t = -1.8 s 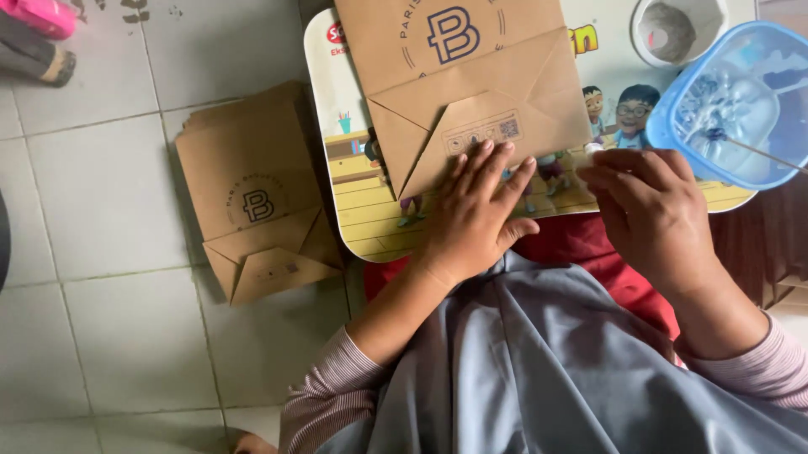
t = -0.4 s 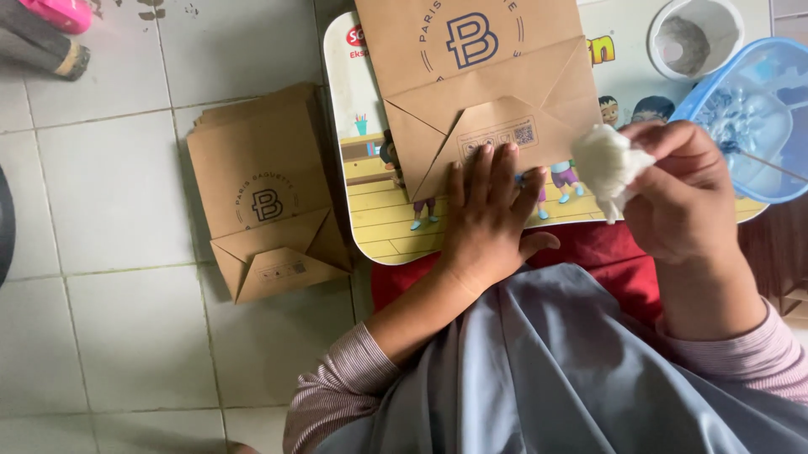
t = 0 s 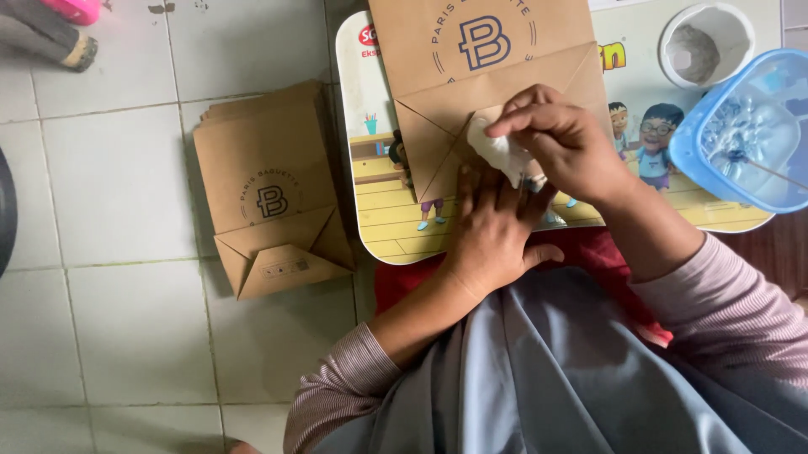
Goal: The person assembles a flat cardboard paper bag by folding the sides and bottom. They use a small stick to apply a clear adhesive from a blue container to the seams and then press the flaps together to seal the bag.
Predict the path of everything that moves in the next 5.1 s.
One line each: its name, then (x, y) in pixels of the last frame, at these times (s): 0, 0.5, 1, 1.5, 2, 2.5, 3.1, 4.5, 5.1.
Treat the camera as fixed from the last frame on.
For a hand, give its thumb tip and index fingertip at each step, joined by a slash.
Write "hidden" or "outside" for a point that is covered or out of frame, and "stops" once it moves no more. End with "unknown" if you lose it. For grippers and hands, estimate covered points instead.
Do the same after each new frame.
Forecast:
crumpled white tissue: (499, 145) (449, 152) (463, 123) (407, 236) (474, 114) (516, 114) (618, 160) (425, 195) (531, 137)
left hand: (572, 260)/(555, 183) (561, 260)/(552, 185) (563, 262)/(561, 179) (561, 230)/(543, 191) (561, 257)/(552, 185) (569, 250)/(556, 166) (564, 250)/(557, 166) (564, 213)/(535, 202) (498, 165)/(507, 134)
right hand: (512, 136)/(495, 130) (461, 154)/(451, 149) (467, 133)/(454, 116) (424, 214)/(468, 160) (474, 120)/(474, 104) (528, 120)/(516, 107) (637, 161)/(609, 155) (472, 180)/(440, 179) (539, 138)/(534, 126)

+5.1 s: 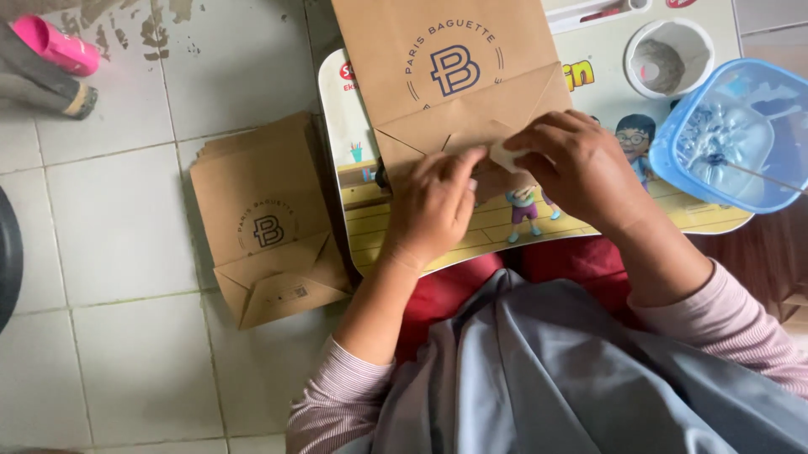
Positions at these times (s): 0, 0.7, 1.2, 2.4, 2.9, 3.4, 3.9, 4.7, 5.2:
brown Paris Baguette paper bag: (458, 87) (461, 89) (460, 91) (460, 92) (462, 96) (468, 97) (466, 97) (512, 135) (490, 115)
crumpled white tissue: (508, 156) (426, 240) (477, 193) (514, 138) (612, 187) (616, 186) (600, 190) (435, 265) (513, 238)
left hand: (477, 185)/(483, 155) (432, 163)/(442, 123) (470, 201)/(457, 169) (453, 189)/(455, 169) (451, 185)/(444, 137) (402, 195)/(379, 159) (426, 200)/(409, 166) (399, 190)/(388, 149) (400, 191)/(382, 148)
right hand: (515, 156)/(509, 146) (438, 248)/(438, 247) (472, 201)/(473, 184) (536, 146)/(515, 137) (626, 195)/(615, 183) (595, 197)/(589, 177) (606, 207)/(593, 199) (424, 257)/(424, 248) (511, 232)/(508, 225)

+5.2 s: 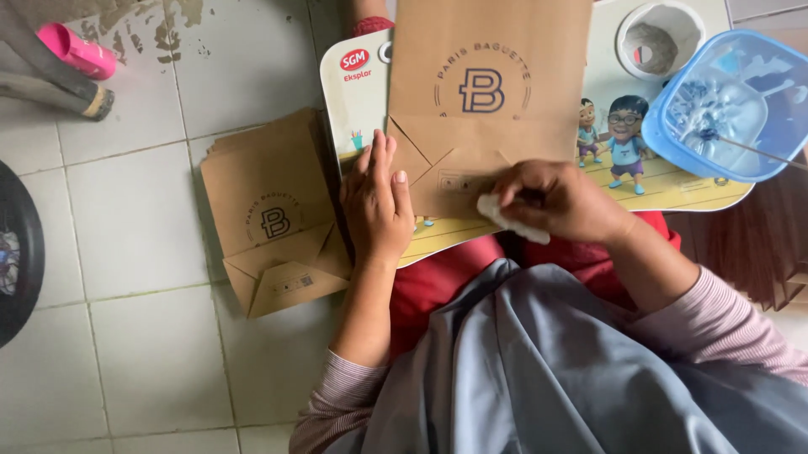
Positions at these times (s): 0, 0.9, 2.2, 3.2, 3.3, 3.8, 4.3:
brown Paris Baguette paper bag: (484, 98) (465, 75) (472, 66) (447, 92) (446, 88) (452, 88) (459, 91)
crumpled white tissue: (508, 217) (437, 264) (592, 176) (618, 167) (622, 161) (653, 174) (653, 174)
left hand: (399, 174)/(381, 132) (413, 183)/(407, 137) (494, 225)/(502, 185) (472, 187)/(442, 139) (473, 192)/(441, 140) (481, 198)/(427, 143) (372, 173)/(350, 152)
right hand: (506, 213)/(504, 205) (430, 262)/(430, 243) (586, 201)/(584, 185) (614, 181)/(598, 170) (604, 181)/(600, 167) (586, 234)/(585, 224) (498, 227)/(507, 173)

